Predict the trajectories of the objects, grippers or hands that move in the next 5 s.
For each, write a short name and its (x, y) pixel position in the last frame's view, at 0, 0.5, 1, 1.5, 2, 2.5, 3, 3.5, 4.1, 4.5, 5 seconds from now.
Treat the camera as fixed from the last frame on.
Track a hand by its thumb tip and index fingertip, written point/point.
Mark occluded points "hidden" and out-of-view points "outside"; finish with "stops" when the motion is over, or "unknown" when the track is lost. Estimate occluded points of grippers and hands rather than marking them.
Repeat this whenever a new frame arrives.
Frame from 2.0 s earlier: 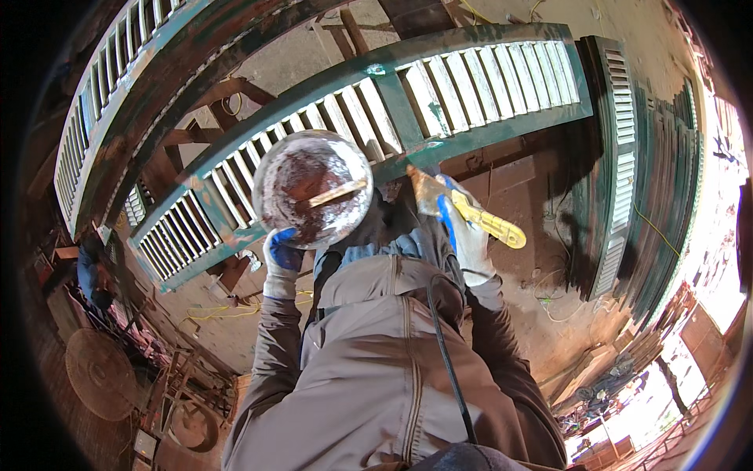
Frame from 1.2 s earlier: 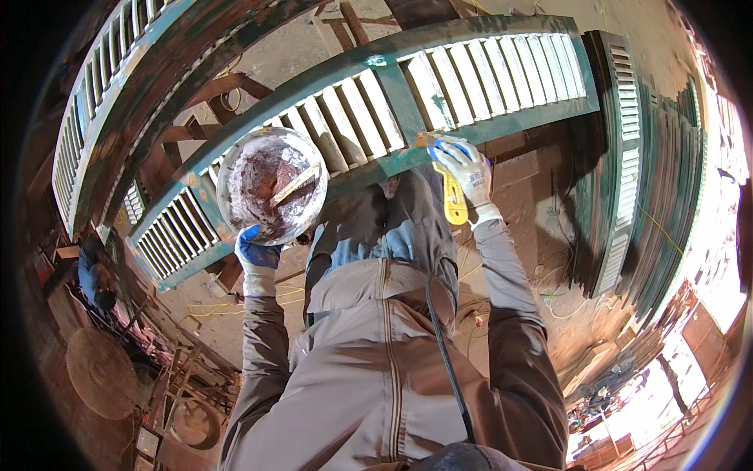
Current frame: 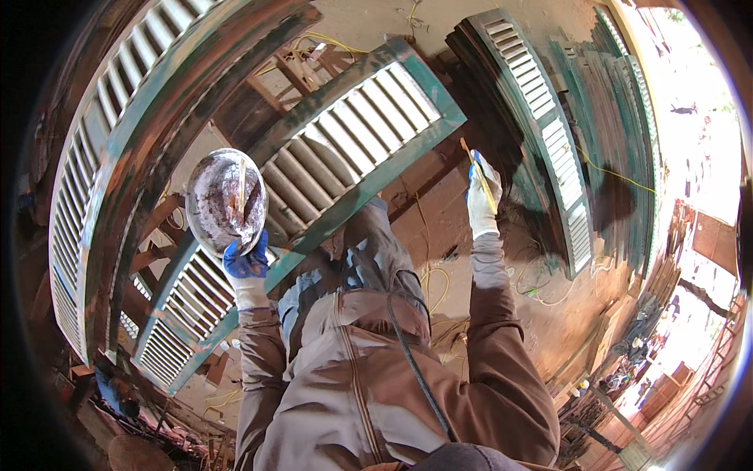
round metal bowl of filler: (226, 203) (230, 202) (231, 208) (236, 212) (239, 209) (241, 211) (234, 216) (235, 212) (235, 207) (232, 202) (242, 214)
yellow-handled putty knife: (479, 174) (461, 144) (446, 104) (433, 96) (445, 86) (452, 84) (442, 83) (482, 148) (488, 156) (459, 181) (455, 171)
left hand: (235, 246)/(239, 229) (246, 227)/(253, 216) (239, 233)/(245, 223) (241, 242)/(248, 233) (243, 238)/(249, 231) (243, 240)/(251, 233) (240, 246)/(248, 239) (240, 241)/(246, 232) (238, 235)/(245, 226) (238, 231)/(244, 221) (253, 247)/(255, 232)
right hand: (472, 167)/(472, 154) (458, 136)/(454, 120) (438, 96)/(433, 81) (436, 93)/(425, 82) (437, 81)/(424, 78) (442, 79)/(426, 75) (436, 79)/(421, 74) (479, 141)/(466, 136) (485, 147)/(471, 139) (459, 170)/(452, 159) (448, 159)/(440, 145)

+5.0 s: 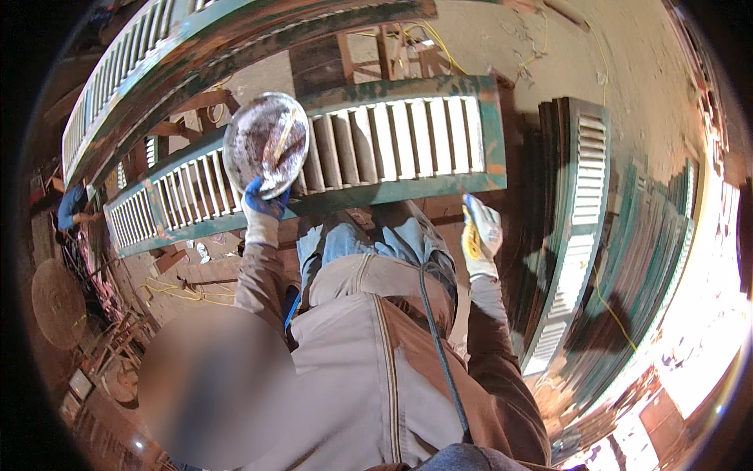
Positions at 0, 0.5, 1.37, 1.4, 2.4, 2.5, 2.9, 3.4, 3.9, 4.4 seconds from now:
round metal bowl of filler: (267, 145) (217, 241) (213, 207) (216, 199) (237, 143) (245, 146) (226, 158) stops
yellow-handled putty knife: (469, 226) (483, 209) (423, 166) (431, 169) (378, 246) (385, 268) (373, 223) (323, 207) (274, 229) (254, 213)
left hand: (258, 178)/(269, 166) (226, 269)/(228, 254) (224, 237)/(226, 229) (226, 229)/(226, 222) (232, 174)/(239, 172) (227, 170)/(235, 169) (291, 224)/(314, 203) (341, 176)/(350, 190) (277, 188)/(286, 206) (251, 175)/(258, 194)
right hand: (470, 212)/(471, 196) (476, 200)/(476, 184) (407, 162)/(418, 140) (412, 163)/(424, 141) (379, 236)/(372, 231) (380, 247)/(373, 240) (341, 221)/(356, 205) (382, 316)/(385, 304) (279, 344)/(286, 350) (248, 303)/(257, 308)

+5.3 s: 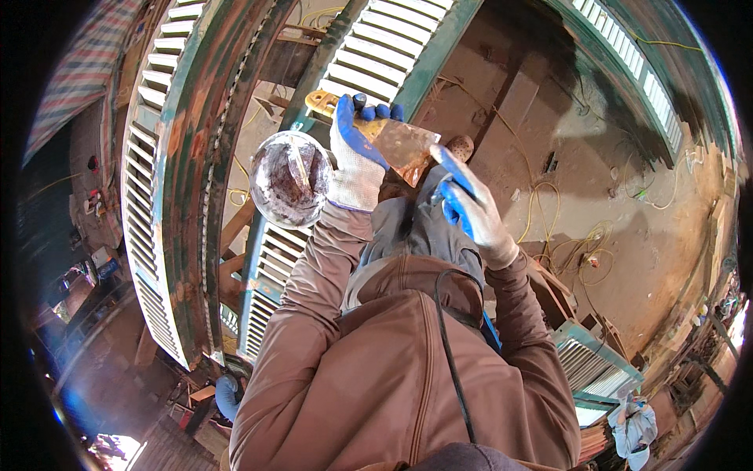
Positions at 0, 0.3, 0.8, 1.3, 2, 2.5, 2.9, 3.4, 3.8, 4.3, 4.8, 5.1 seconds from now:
yellow-handled putty knife: (371, 128) (362, 128) (314, 110) (326, 103) (325, 100) (321, 97) stops
left hand: (345, 97)/(357, 104) (340, 98)/(352, 107) (296, 86)/(308, 90) (314, 79)/(323, 81) (309, 75)/(321, 77) stops
right hand: (451, 185)/(439, 154) (425, 202)/(417, 168) (422, 183)/(415, 160) (389, 187)/(394, 158) (387, 183)/(392, 155) (385, 199)/(397, 172) (383, 194)/(388, 168) (385, 204)/(389, 177) (377, 218)/(380, 191) (373, 215)/(374, 187) (380, 216)/(379, 186) (386, 188)/(389, 158)

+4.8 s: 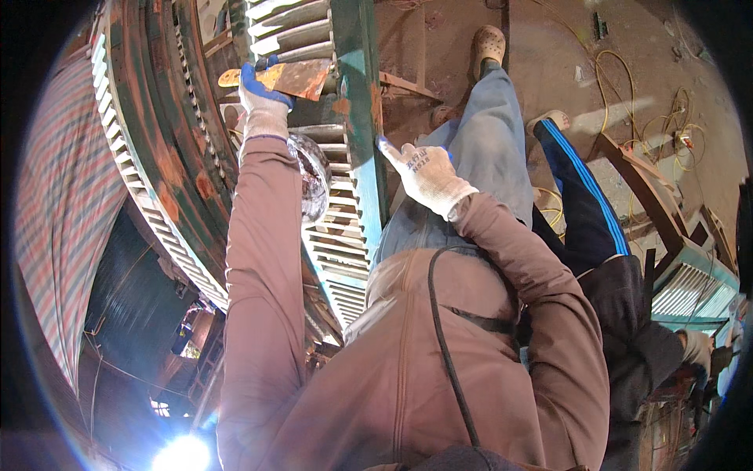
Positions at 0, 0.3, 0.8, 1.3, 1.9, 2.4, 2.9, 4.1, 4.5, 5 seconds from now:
yellow-handled putty knife: (275, 78) (274, 77) (274, 78) (273, 80) (275, 85) (275, 35) outside (259, 21) (259, 18) (261, 28)
left hand: (246, 67)/(256, 63) (246, 66)/(258, 61) (245, 67)/(258, 63) (243, 69)/(255, 63) (246, 73)/(258, 73) (241, 17)/(257, 26) outside (231, 19)/(243, 13) (232, 17)/(243, 13) (234, 25)/(245, 15)
right hand: (406, 166)/(387, 133) (398, 130)/(381, 95) (401, 168)/(387, 133) (391, 150)/(385, 113) (405, 133)/(401, 99) (392, 63)/(378, 16) (381, 46)/(360, 14) outside outside outside

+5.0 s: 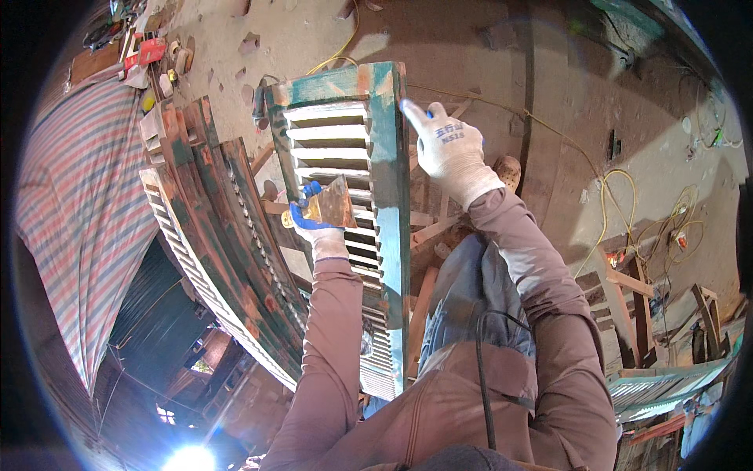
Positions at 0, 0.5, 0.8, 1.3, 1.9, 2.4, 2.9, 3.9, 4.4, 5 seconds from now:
round metal bowl of filler: (366, 340) (366, 340) (366, 340) (366, 340) (366, 340) (366, 340) (366, 340) hidden hidden (330, 342)
yellow-handled putty knife: (316, 210) (316, 209) (315, 209) (315, 210) (317, 207) (315, 210) (314, 210) (325, 200) (446, 133) (488, 235)
left hand: (292, 203)/(299, 190) (291, 203)/(301, 202) (290, 203)/(299, 192) (291, 203)/(300, 189) (291, 202)/(301, 201) (291, 203)/(301, 189) (287, 205)/(298, 189) (290, 186)/(310, 190) (344, 141)/(354, 116) (367, 332)/(375, 328)
right hand: (427, 134)/(408, 97) (427, 126)/(415, 88) (423, 128)/(406, 90) (429, 125)/(413, 89) (432, 155)/(404, 123) (435, 143)/(417, 119) (436, 127)/(423, 99) (421, 140)/(426, 117) (436, 161)/(431, 151) (457, 245)/(463, 225)

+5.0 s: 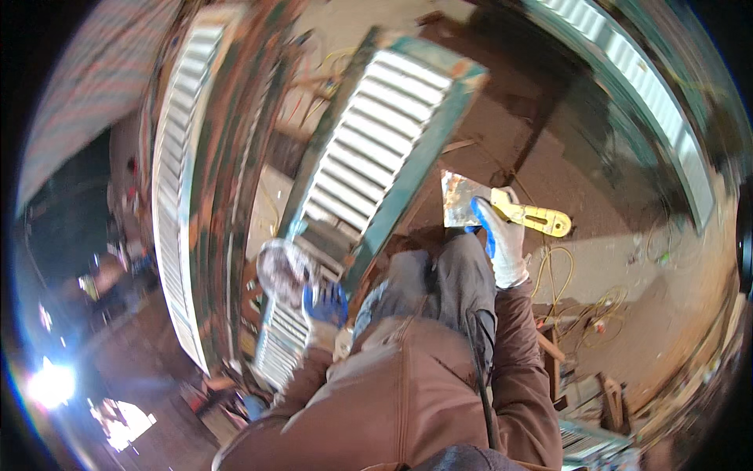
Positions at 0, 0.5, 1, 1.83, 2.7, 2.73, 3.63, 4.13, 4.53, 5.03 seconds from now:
round metal bowl of filler: (288, 274) (271, 293) (305, 317) (427, 204) (429, 183) (427, 180) (349, 163) (345, 163) (338, 171) (337, 171)
yellow-handled putty knife: (504, 206) (345, 314) (330, 268) (455, 176) (512, 185) (517, 184) (455, 123) (471, 127) (486, 130) (468, 121)
left hand: (313, 289)/(325, 286) (315, 288)/(318, 274) (344, 302)/(324, 280) (411, 229)/(393, 199) (409, 225)/(409, 206) (404, 228)/(407, 211) (334, 216)/(346, 202) (330, 220)/(343, 207) (324, 224)/(339, 211) (324, 225)/(339, 211)
right hand: (478, 204)/(485, 194) (340, 302)/(327, 289) (331, 282)/(338, 276) (438, 183)/(442, 181) (490, 183)/(488, 166) (496, 179)/(496, 160) (456, 123)/(468, 106) (469, 121)/(476, 108) (481, 121)/(489, 107) (472, 116)/(479, 99)

